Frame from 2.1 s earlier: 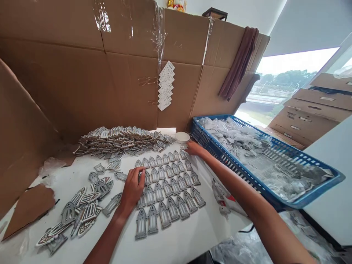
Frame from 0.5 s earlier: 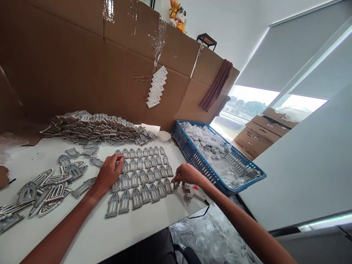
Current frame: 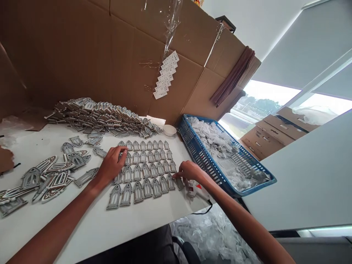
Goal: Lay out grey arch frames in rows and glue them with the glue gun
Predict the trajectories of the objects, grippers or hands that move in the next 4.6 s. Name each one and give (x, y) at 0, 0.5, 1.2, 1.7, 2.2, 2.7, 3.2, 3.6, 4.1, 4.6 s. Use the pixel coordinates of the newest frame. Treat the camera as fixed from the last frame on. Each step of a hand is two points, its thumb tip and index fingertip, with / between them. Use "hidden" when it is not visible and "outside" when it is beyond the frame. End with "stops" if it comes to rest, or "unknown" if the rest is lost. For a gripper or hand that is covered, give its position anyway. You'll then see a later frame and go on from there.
grey arch frame: (100, 153) (100, 153) (102, 156) (108, 150) (112, 147) stops
grey arch frame: hidden hidden hidden hidden (91, 142) (103, 164) (109, 161) stops
grey arch frame: (86, 177) (86, 177) (86, 177) (86, 177) (86, 177) (86, 177) (86, 177) (94, 179) (104, 178) (104, 178)
grey arch frame: hidden hidden hidden hidden hidden hidden hidden hidden (79, 143) (90, 146)
left hand: (126, 152)/(127, 151) (126, 152)/(128, 152) (108, 152)/(108, 150) (110, 152)/(112, 149) (95, 141)/(95, 140) (110, 163)/(105, 165) (94, 173)/(95, 166) (104, 178)/(100, 180) (89, 152)/(93, 148) (90, 146)/(91, 145)
right hand: (173, 176)/(182, 179) (180, 188)/(182, 184) (159, 193)/(157, 197) unknown

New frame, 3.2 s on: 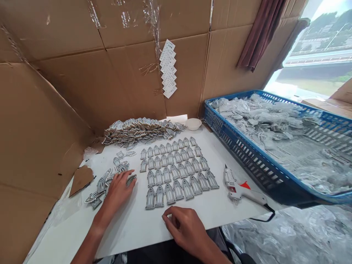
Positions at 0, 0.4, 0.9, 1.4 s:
grey arch frame: (131, 180) (136, 182) (144, 180) (144, 180)
left hand: (135, 177)/(135, 171) (141, 181)/(140, 182) (129, 161)/(131, 157) (126, 157)/(128, 156)

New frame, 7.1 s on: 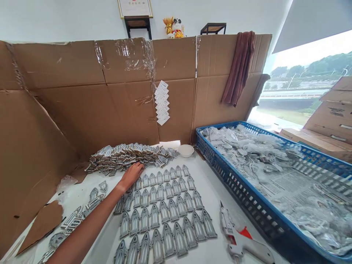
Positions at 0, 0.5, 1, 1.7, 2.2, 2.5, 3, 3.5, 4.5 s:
grey arch frame: (139, 183) (124, 187) stops
grey arch frame: hidden hidden (99, 191) (97, 200) (103, 242) (105, 240) (115, 228) stops
grey arch frame: hidden hidden hidden hidden hidden hidden hidden (95, 208) outside
left hand: (142, 170)/(143, 171) (119, 177)/(121, 174) (107, 186)/(102, 184) (107, 200)/(105, 187) (104, 238)/(102, 238) (106, 237)/(100, 245) (114, 227)/(110, 232) (98, 208)/(100, 201) (103, 247)/(98, 246)

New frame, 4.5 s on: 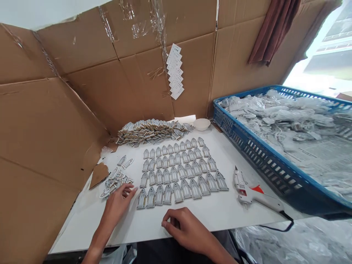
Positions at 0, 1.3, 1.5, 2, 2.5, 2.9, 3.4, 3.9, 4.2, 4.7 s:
grey arch frame: hidden hidden hidden (127, 160) (134, 163) (139, 165) stops
grey arch frame: hidden hidden (126, 186) (126, 186) (126, 186) (126, 186) (125, 184) (129, 181) (135, 183) (138, 179)
left hand: (137, 187)/(134, 188) (139, 154)/(138, 155) (133, 156)/(133, 155) (133, 157)/(131, 158) unknown

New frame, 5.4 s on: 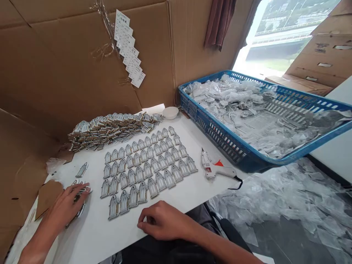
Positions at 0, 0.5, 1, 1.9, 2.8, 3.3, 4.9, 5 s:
white glue gun: (216, 169) (216, 169) (212, 163) (219, 163) (213, 167) (207, 169) stops
grey arch frame: (83, 191) (78, 190) (88, 198) (106, 213) (110, 209) stops
grey arch frame: hidden hidden (82, 207) (82, 207) (80, 208) (109, 190) (190, 149) (195, 148)
left hand: (86, 190)/(88, 187) (78, 190)/(77, 187) unknown
right hand: (141, 229)/(138, 227) (173, 200)/(170, 199) (219, 172)/(215, 164) (212, 164)/(215, 167) (219, 169)/(212, 163) (208, 178)/(201, 164) (191, 149)/(187, 145) (192, 149)/(190, 146)

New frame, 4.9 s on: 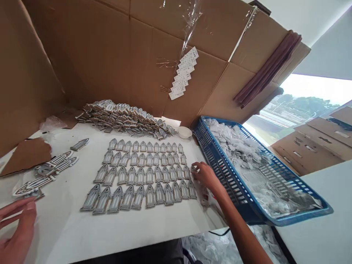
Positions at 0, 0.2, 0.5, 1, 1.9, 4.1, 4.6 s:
grey arch frame: hidden hidden (51, 176) (122, 175) (193, 156) (191, 158) (191, 158)
right hand: (196, 172)/(192, 167) (197, 172)/(194, 169) (193, 167)/(191, 169) (149, 179)/(145, 171) (191, 153)/(191, 153) (189, 146)/(189, 145) (197, 166)/(199, 161)

